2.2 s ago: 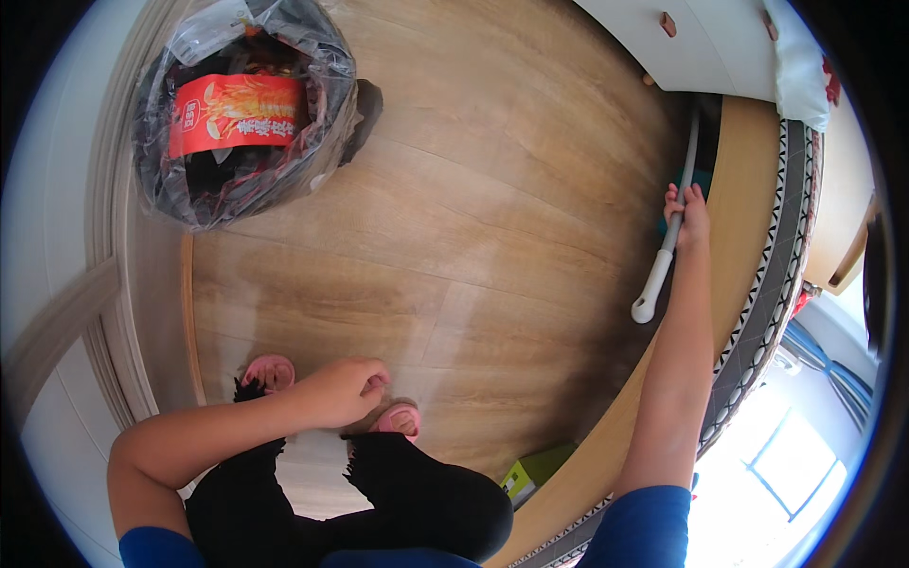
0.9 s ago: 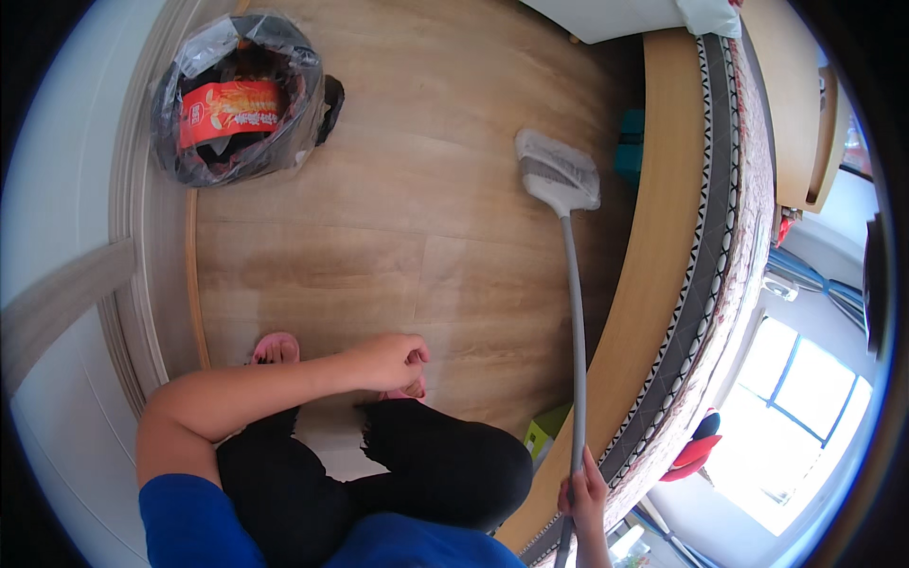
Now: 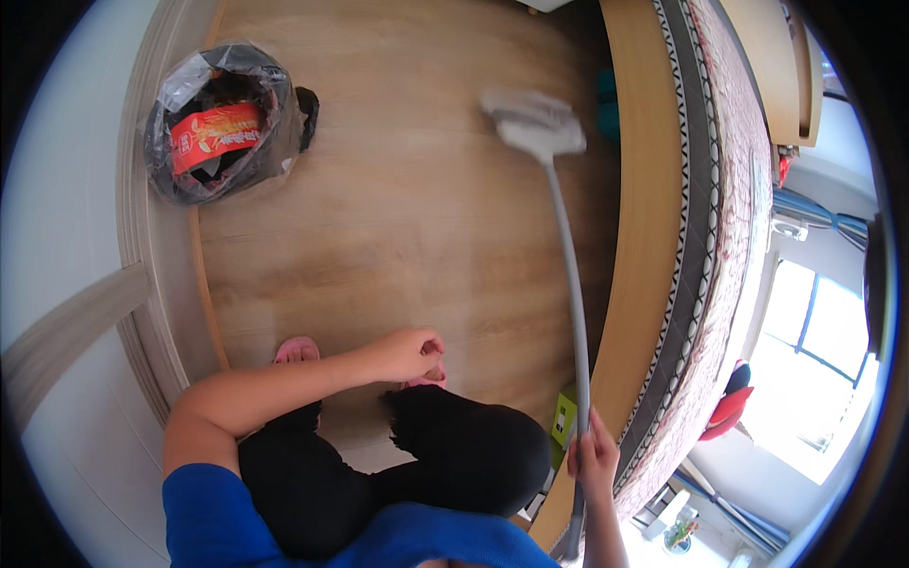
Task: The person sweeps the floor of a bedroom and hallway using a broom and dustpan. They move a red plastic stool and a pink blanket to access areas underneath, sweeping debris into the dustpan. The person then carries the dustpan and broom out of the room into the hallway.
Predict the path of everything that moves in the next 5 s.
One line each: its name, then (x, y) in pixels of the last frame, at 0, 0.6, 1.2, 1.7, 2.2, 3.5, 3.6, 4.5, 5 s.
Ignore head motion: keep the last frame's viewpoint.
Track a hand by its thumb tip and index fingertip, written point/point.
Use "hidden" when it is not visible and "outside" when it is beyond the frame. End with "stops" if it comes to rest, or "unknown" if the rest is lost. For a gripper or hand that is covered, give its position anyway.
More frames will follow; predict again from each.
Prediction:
grey broom with plastic-covered head: (570, 256) (579, 275) (593, 269) (567, 403) (600, 291) (578, 417) (584, 407) (568, 412) (513, 488)
left hand: (439, 357)/(438, 352) (447, 371)/(444, 368) (428, 391)/(431, 386) (439, 399)/(441, 393) (405, 379)/(409, 374) (415, 396)/(417, 393) (413, 397)/(415, 394) (420, 378)/(420, 376) (432, 369)/(432, 367)
right hand: (585, 435)/(589, 409) (584, 405)/(587, 386) (572, 357)/(580, 344) (534, 530)/(538, 518) (588, 320)/(596, 311) (546, 491)/(553, 481) (554, 461)/(561, 454) (527, 494)/(540, 482) outside

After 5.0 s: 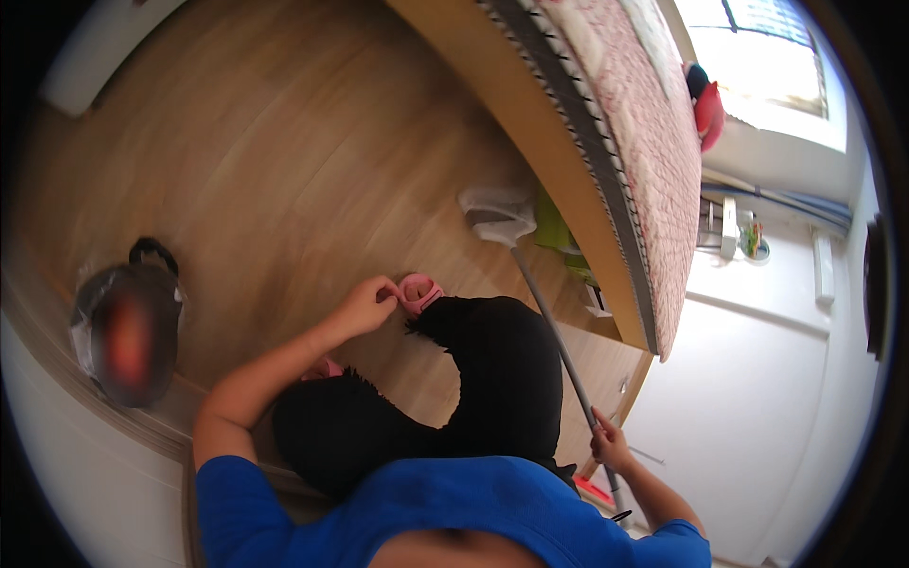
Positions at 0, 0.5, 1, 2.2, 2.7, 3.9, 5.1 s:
grey broom with plastic-covered head: (550, 319) (568, 304) (569, 352) (583, 344) (585, 318) (604, 378) (586, 383)
green and grey shoebox: (551, 224) (551, 224) (551, 224) (489, 193) (433, 153) (498, 186) (498, 186)
green and grey shoebox: (577, 263) (577, 263) hidden hidden hidden hidden (545, 240)
left hand: (394, 299)/(394, 296) (445, 283)/(443, 280) (539, 268)/(537, 266) (475, 176)/(468, 174) (395, 170)/(389, 174) (564, 256)/(559, 250) (552, 192)/(551, 193)
right hand: (594, 424)/(593, 407) (605, 389)/(598, 375) (615, 429)/(608, 420) (603, 419)/(598, 407) (585, 352)/(581, 338) (619, 442)/(615, 430) (600, 449)/(596, 438)

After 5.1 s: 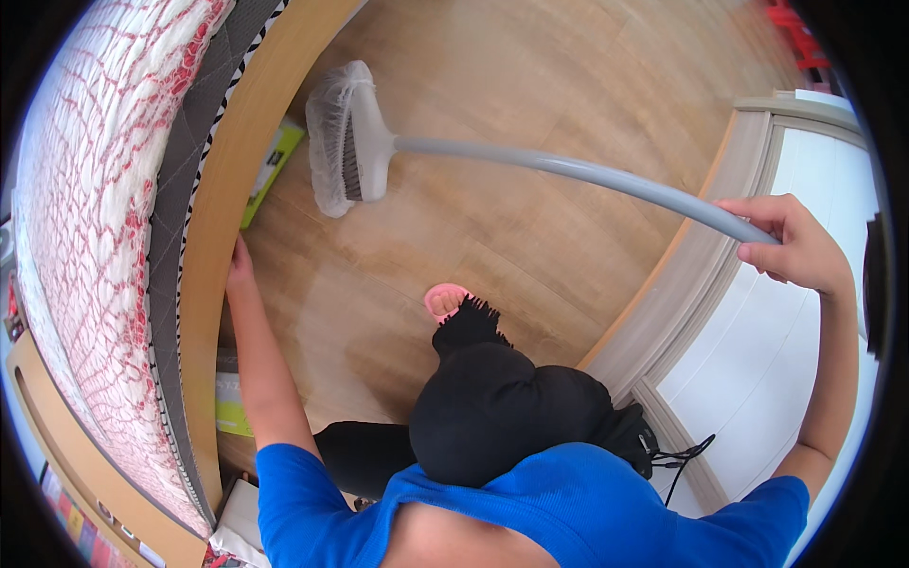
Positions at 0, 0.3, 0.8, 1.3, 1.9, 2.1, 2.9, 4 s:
grey broom with plastic-covered head: (525, 158) (497, 144) (319, 164) (558, 223) (530, 184) (643, 155) (616, 95) (602, 83)
green and grey shoebox: (271, 170) (261, 268) (271, 311) (272, 309) (275, 286) (275, 221) hidden hidden
left hand: (204, 241)/(209, 226) (233, 335)/(239, 325) (274, 381)/(278, 363) (275, 364)/(280, 349) (282, 338)/(280, 323) (259, 270)/(264, 257) (284, 41)/(297, 35) (279, 30)/(294, 21)
right hand: (746, 255)/(717, 213) (693, 252)/(666, 212) (351, 175)/(330, 151) (730, 325)/(705, 279) (758, 261)/(720, 219) (850, 277)/(822, 227) (821, 228)/(803, 186) (795, 203)/(781, 171)

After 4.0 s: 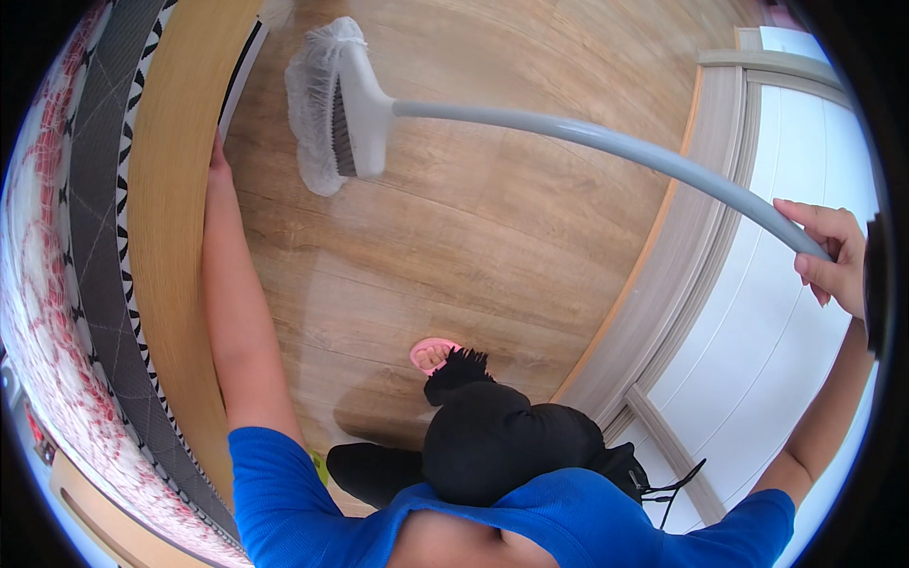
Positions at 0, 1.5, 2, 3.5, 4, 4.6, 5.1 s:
grey broom with plastic-covered head: (533, 122) (579, 91) (580, 118) (531, 137) (406, 286) (543, 216) (545, 210)
green and grey shoebox: hidden (223, 288) (223, 288) (213, 239) (224, 272) (217, 222) (214, 202)
left hand: (171, 146)/(184, 126) (190, 148)/(194, 136) (255, 338)/(245, 347) (176, 304)/(179, 297) (206, 340)/(211, 336) (177, 294)/(181, 279) (180, 277)/(185, 261)
right hand: (792, 253)/(775, 203) (804, 244)/(785, 193) (810, 271)/(796, 217) (777, 314)/(761, 257) (657, 330)/(614, 281) (791, 326)/(771, 269) (787, 311)/(765, 258)

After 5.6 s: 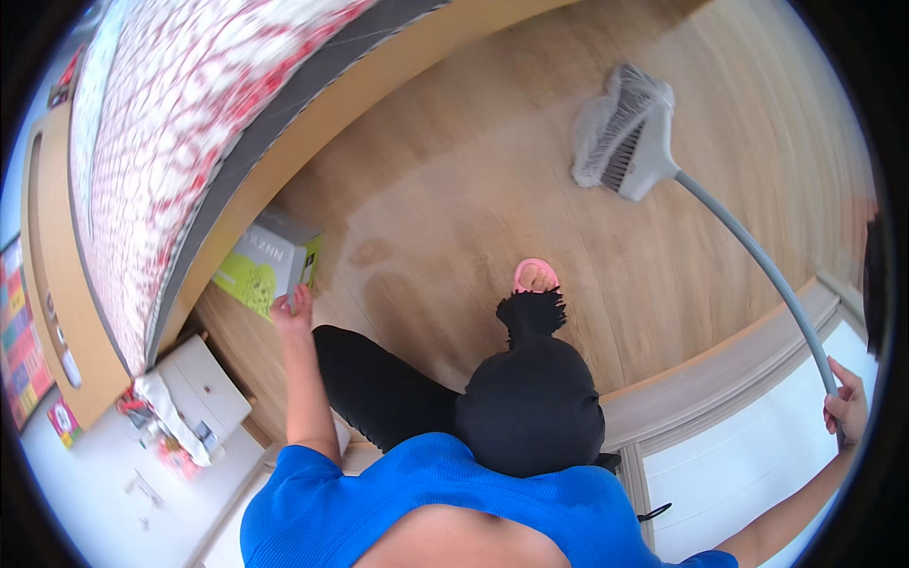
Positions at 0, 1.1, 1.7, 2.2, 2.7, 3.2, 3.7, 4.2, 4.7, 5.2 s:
grey broom with plastic-covered head: (731, 224) (726, 219) (722, 233) (720, 231) (691, 223) (337, 272) (236, 355) (532, 307) (253, 448) (246, 444)
green and grey shoebox: (266, 266) (349, 185) (437, 65) (449, 53) hidden hidden hidden hidden hidden hidden
left hand: (286, 291)/(288, 285) (339, 210)/(345, 203) (337, 71)/(349, 68) (340, 61)/(347, 56) (390, 215)/(394, 202) (323, 452)/(312, 448) (305, 480)/(302, 480) (450, 555)/(420, 538) outside/(502, 563) outside
right hand: (830, 404)/(837, 365) (817, 386)/(823, 349) (810, 382)/(812, 356) (806, 386)/(809, 359) (831, 398)/(828, 355) (528, 287)/(491, 239) (261, 342)/(254, 333) (730, 376)/(695, 317) (287, 497)/(273, 462) (266, 456)/(259, 437)

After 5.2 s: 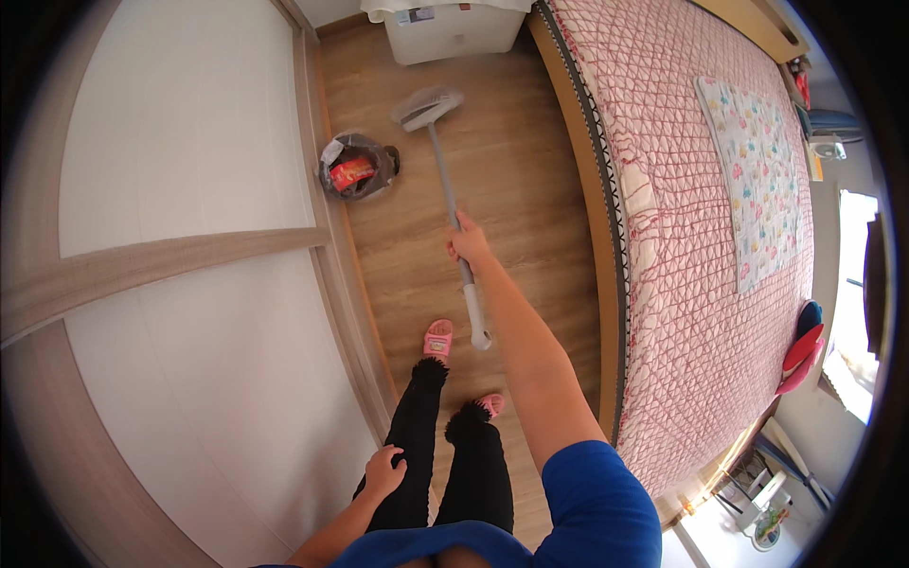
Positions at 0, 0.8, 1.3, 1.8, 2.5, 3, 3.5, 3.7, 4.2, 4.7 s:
grey broom with plastic-covered head: (446, 185) (556, 451) (425, 333) (440, 309) (537, 442) (462, 412) (532, 466) (539, 503) (547, 490) (541, 540)
left hand: (403, 461)/(400, 450) (435, 505)/(427, 489) (420, 494)/(416, 486) (423, 493)/(419, 486) (454, 516)/(450, 511) (455, 535)/(448, 524) (464, 544)/(459, 534) (468, 548)/(464, 539) (466, 550)/(466, 544) (437, 531)/(435, 526)
right hand: (450, 232)/(455, 210) (570, 516)/(575, 499) (484, 388)/(476, 370) (477, 365)/(471, 345) (564, 494)/(563, 481) (504, 448)/(498, 438) (548, 509)/(548, 499) (543, 545)/(545, 537) (533, 532)/(535, 523) outside/(527, 567)

